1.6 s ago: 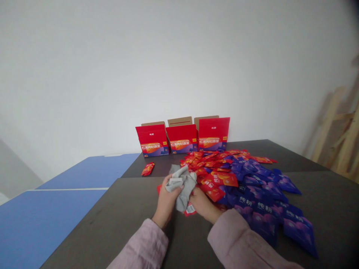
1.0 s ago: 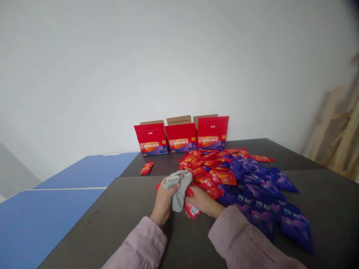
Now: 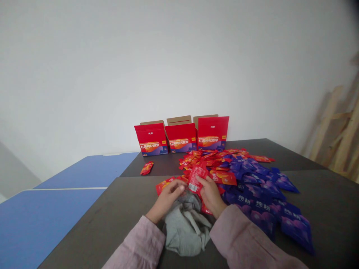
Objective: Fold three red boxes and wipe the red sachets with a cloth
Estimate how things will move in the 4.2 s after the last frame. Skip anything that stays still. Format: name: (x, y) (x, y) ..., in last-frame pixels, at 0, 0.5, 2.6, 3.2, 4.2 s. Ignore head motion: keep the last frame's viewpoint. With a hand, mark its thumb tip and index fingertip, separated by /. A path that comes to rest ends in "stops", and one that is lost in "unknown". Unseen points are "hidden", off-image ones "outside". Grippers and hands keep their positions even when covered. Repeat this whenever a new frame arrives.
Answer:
red sachet: (197, 180) (183, 180) (151, 167) stops
left hand: (184, 188)/(187, 189) (176, 182)/(176, 188) (145, 173)/(148, 171) (146, 172)/(149, 170) (168, 189)/(166, 183)
right hand: (195, 177)/(197, 176) (183, 178)/(187, 176) (154, 174)/(152, 168) (153, 174)/(152, 171) (174, 174)/(171, 174)

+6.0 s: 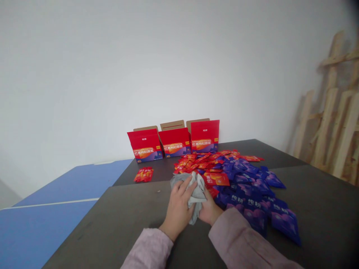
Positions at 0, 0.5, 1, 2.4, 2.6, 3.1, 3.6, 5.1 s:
grey cloth: (192, 194) (188, 193) (171, 190) (189, 198) (187, 196) (171, 184) (177, 184) (184, 239)
red sachet: (193, 203) (192, 220) (192, 205) hidden (193, 214) (187, 198) hidden (192, 197)
left hand: (190, 201)/(197, 183) (184, 196)/(188, 180) (173, 183)/(173, 180) (188, 199)/(194, 187) (184, 196)/(190, 183) (169, 187)/(171, 179) (175, 191)/(176, 179) (196, 205)/(193, 205)
right hand: (195, 181)/(185, 188) (188, 182)/(180, 185) (191, 182)/(189, 182) (190, 187)/(184, 187) (184, 188)/(178, 192) (184, 188)/(178, 191) unknown

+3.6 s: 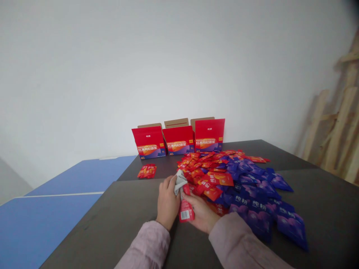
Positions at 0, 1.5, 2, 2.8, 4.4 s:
grey cloth: (179, 182) (185, 234) stops
red sachet: hidden (195, 195) (179, 187) (156, 171) (149, 172)
left hand: (178, 189)/(179, 176) (199, 204)/(196, 203) (179, 187)/(176, 193) (152, 174)/(153, 176) (146, 173)/(147, 172)

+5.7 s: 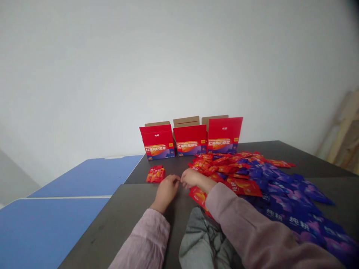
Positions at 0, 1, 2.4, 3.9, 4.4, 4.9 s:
grey cloth: (203, 243) (203, 243) (207, 190) (192, 189) (209, 192) (215, 197)
red sachet: (199, 197) (202, 198) (223, 221) (209, 189) hidden hidden
left hand: (177, 183)/(181, 182) (201, 193)/(197, 188) (217, 202)/(216, 186) (200, 189)/(194, 178) (212, 201)/(218, 185) (217, 210)/(225, 191)

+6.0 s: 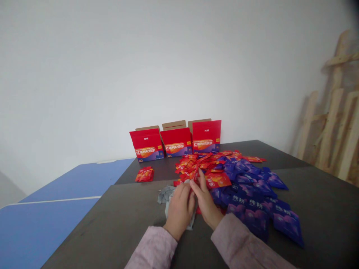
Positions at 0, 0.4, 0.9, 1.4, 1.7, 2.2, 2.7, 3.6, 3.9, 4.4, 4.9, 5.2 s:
grey cloth: (171, 203) (166, 209) (166, 209) (166, 209) (166, 209) (166, 209) (166, 209) (166, 209) (166, 209) (166, 209) (177, 207) (179, 207)
red sachet: (195, 182) (183, 179) (167, 168) (148, 168) (144, 169) (144, 173) (146, 171) (146, 171) (145, 175) stops
left hand: (194, 195)/(197, 187) (179, 182)/(181, 180) (163, 171)/(164, 171) unknown
right hand: (192, 181)/(197, 168) (186, 185)/(183, 182) (167, 175)/(166, 177) (148, 171)/(149, 165) (147, 173)/(146, 167) (147, 175)/(147, 172) (148, 178)/(147, 173) (149, 175)/(146, 175) (156, 180)/(154, 181) (179, 192)/(178, 194) (213, 180)/(207, 175) (213, 188)/(208, 176)

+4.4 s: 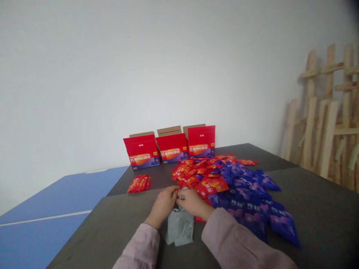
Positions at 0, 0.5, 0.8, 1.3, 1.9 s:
grey cloth: (179, 223) (176, 216) (178, 217) (178, 210) (191, 194)
red sachet: (214, 185) (214, 185) (210, 187) (210, 186) (200, 221)
left hand: (175, 193)/(181, 189) (191, 211)/(193, 195) (187, 223)/(188, 192) (172, 210)/(186, 198) (187, 204)/(195, 187)
right hand: (177, 201)/(177, 203) (211, 186)/(204, 181) (211, 194)/(206, 181) (207, 184)/(204, 183) (195, 194)/(184, 199)

